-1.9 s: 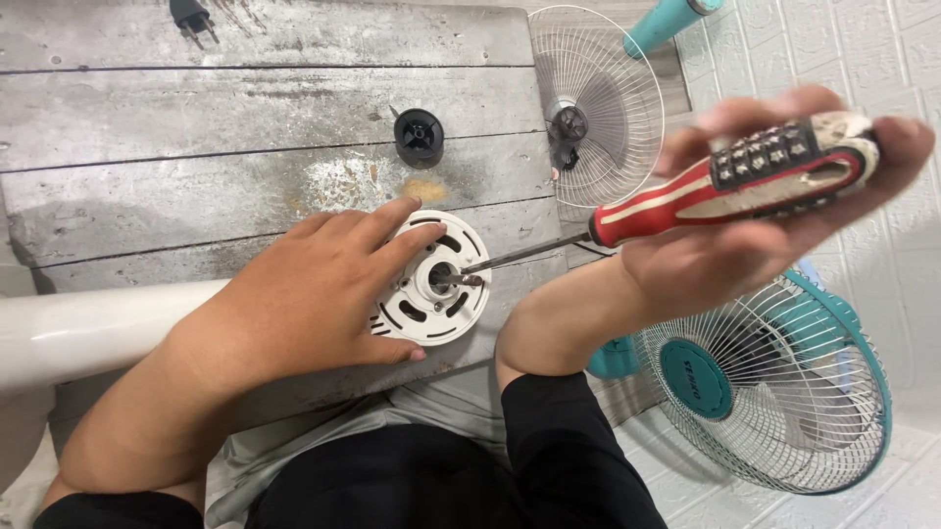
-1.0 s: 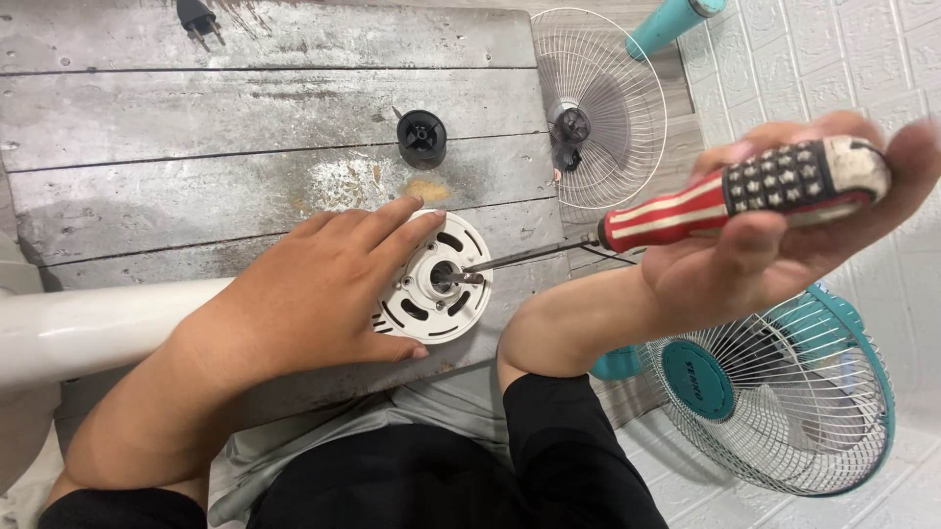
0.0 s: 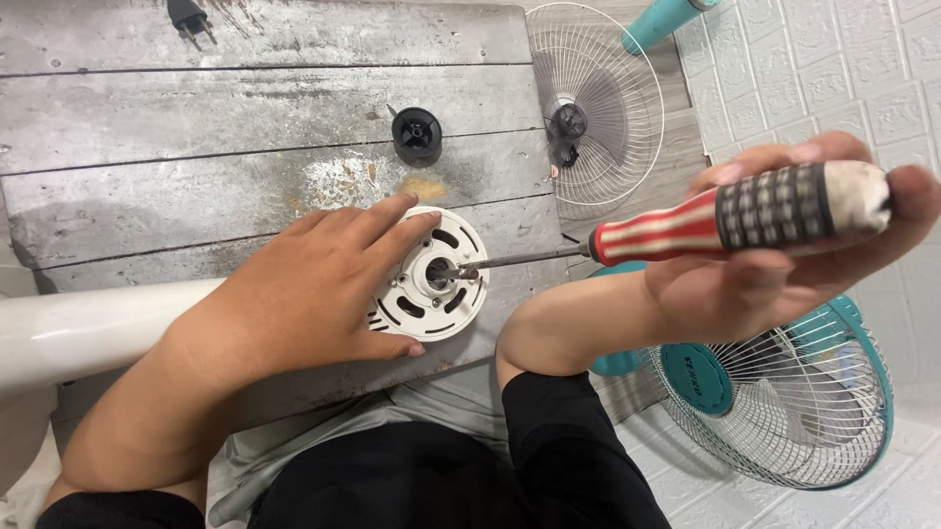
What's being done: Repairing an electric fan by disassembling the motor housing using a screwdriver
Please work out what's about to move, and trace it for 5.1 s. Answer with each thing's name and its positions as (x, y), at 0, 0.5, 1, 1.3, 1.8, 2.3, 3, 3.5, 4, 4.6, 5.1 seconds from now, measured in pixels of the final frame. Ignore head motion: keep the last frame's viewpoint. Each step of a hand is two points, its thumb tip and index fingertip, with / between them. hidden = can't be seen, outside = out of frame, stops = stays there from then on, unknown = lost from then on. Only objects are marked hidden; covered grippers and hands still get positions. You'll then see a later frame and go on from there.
stars-and-stripes screwdriver: (710, 220) (709, 194) (714, 210) (707, 196) (716, 204) (716, 203) (706, 190) (708, 193) (719, 206) (706, 196) (716, 213)
right hand: (742, 266)/(907, 192) (787, 255)/(911, 164) (758, 250)/(905, 162) (755, 252)/(902, 170) (762, 243)/(908, 162) (779, 236)/(924, 156) (785, 246)/(922, 176) (782, 242)/(912, 173) (809, 234)/(938, 171) (824, 211)/outside (828, 227)/outside

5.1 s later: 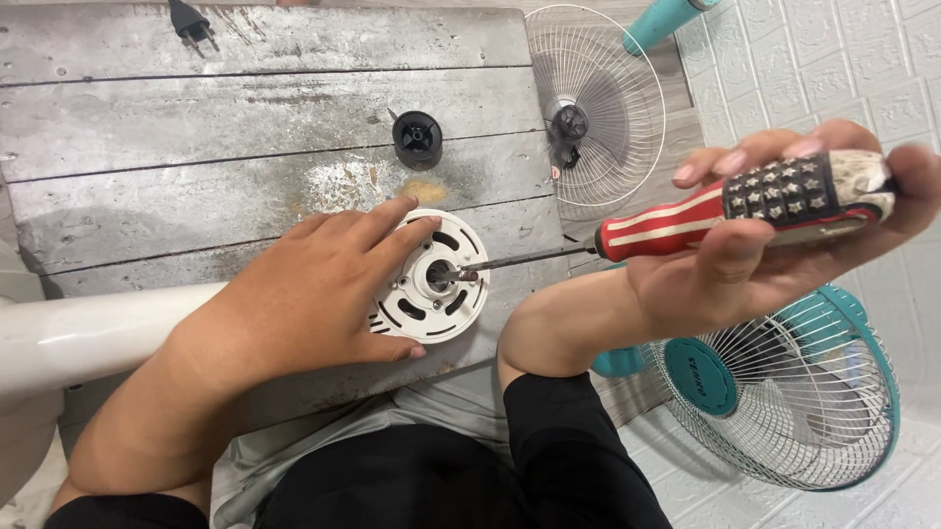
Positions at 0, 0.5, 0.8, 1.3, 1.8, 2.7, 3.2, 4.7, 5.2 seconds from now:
stars-and-stripes screwdriver: (716, 213) (706, 188) (714, 196) (704, 169) (743, 175) (576, 52) (552, 33) (583, 281) (464, 297)
small metal screw: (460, 267) (462, 267) (463, 268) (464, 266) (471, 261) (428, 139) (423, 122) (395, 228) hidden
left hand: (418, 355)/(429, 217) (416, 355)/(429, 215) (418, 354)/(430, 215) (416, 354)/(430, 214) (420, 354)/(431, 215) (375, 222)/(351, 178) (370, 215)/(361, 172) (389, 238)/(396, 218) (391, 250)/(395, 247)
right hand: (828, 226)/outside (821, 216)/(930, 166) (809, 226)/(911, 179) (826, 213)/(922, 171) (842, 212)/(934, 173) (641, 16)/outside outside (496, 258)/(529, 249) (400, 256)/(418, 274)

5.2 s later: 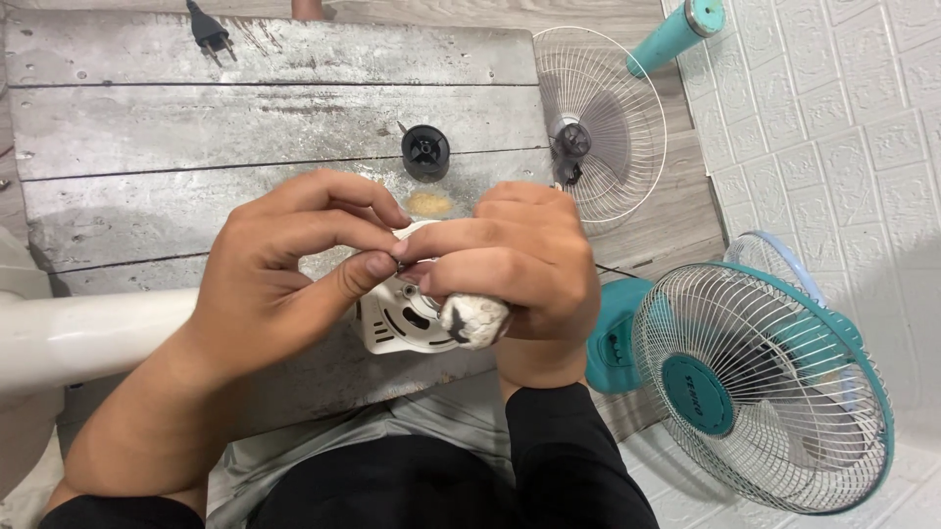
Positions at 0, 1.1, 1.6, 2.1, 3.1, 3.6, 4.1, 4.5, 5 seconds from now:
stars-and-stripes screwdriver: (468, 314) (430, 123) (433, 116) (579, 102) (690, 309) (685, 307) (690, 323) (675, 374) (676, 331)
left hand: (397, 265)/(400, 263) (386, 380)/(418, 205) (386, 356)/(419, 206) (376, 353)/(418, 213) (412, 373)/(432, 216) stops
right hand: (408, 273)/(423, 290) (429, 154)/(424, 109) (426, 144)/(429, 103) (529, 87)/(569, 53) (922, 365)/(830, 290) (912, 353)/(821, 288) (914, 391)/(840, 335) (843, 463)/(855, 435) (705, 405)/(852, 336)

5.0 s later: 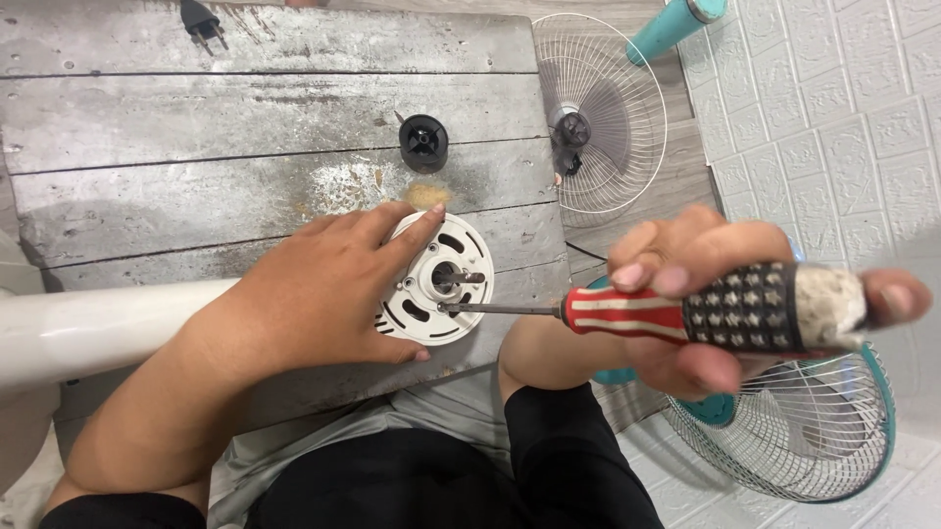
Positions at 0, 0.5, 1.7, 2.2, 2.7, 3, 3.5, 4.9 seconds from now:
stars-and-stripes screwdriver: (681, 312) (668, 372) (690, 340) (693, 317) (690, 306) (696, 320) stops
right hand: (709, 384)/(857, 311) (686, 426)/(860, 420) (733, 456)/(899, 365) (742, 430)/(905, 344) (740, 388)/(890, 319) (752, 369)/(918, 340) (712, 355)/(912, 316) (757, 371)/(918, 354)

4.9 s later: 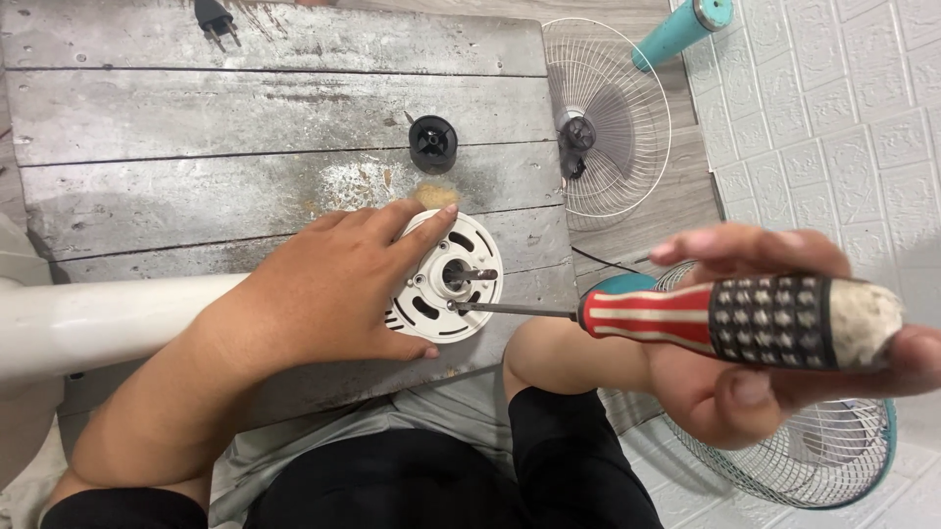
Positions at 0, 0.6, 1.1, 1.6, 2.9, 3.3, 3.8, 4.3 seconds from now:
stars-and-stripes screwdriver: (703, 317) (708, 320) (710, 304) (704, 305) (708, 294) (704, 288) (708, 295) (713, 306)
right hand: (765, 374)/(930, 359) (825, 391)/(925, 319) (796, 376)/(916, 297) (793, 368)/(917, 302) (804, 366)/(939, 289) (707, 380)/(875, 281) (741, 382)/(916, 287) (761, 384)/(939, 290)

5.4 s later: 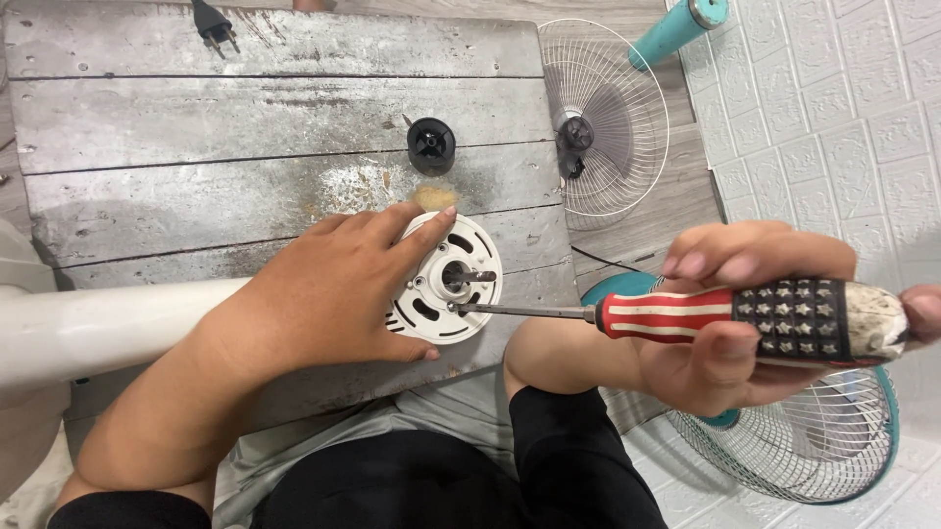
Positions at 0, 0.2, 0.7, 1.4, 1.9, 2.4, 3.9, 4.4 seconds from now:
stars-and-stripes screwdriver: (716, 317) (707, 297) (702, 277) (701, 272) (707, 315) (714, 302) (725, 292) (712, 304)
left hand: (428, 356)/(446, 207) (427, 355)/(446, 206) (436, 361)/(460, 199) (442, 320)/(478, 228) (445, 318)/(472, 222) (447, 316)/(470, 220) (435, 350)/(465, 231) (432, 350)/(455, 237)
right hand: (750, 384)/(910, 291) (799, 389)/outside (715, 362)/(906, 295) (756, 357)/(825, 218) (799, 431)/(901, 299) (784, 376)/(914, 261) (748, 352)/(835, 256) (792, 391)/(896, 277)

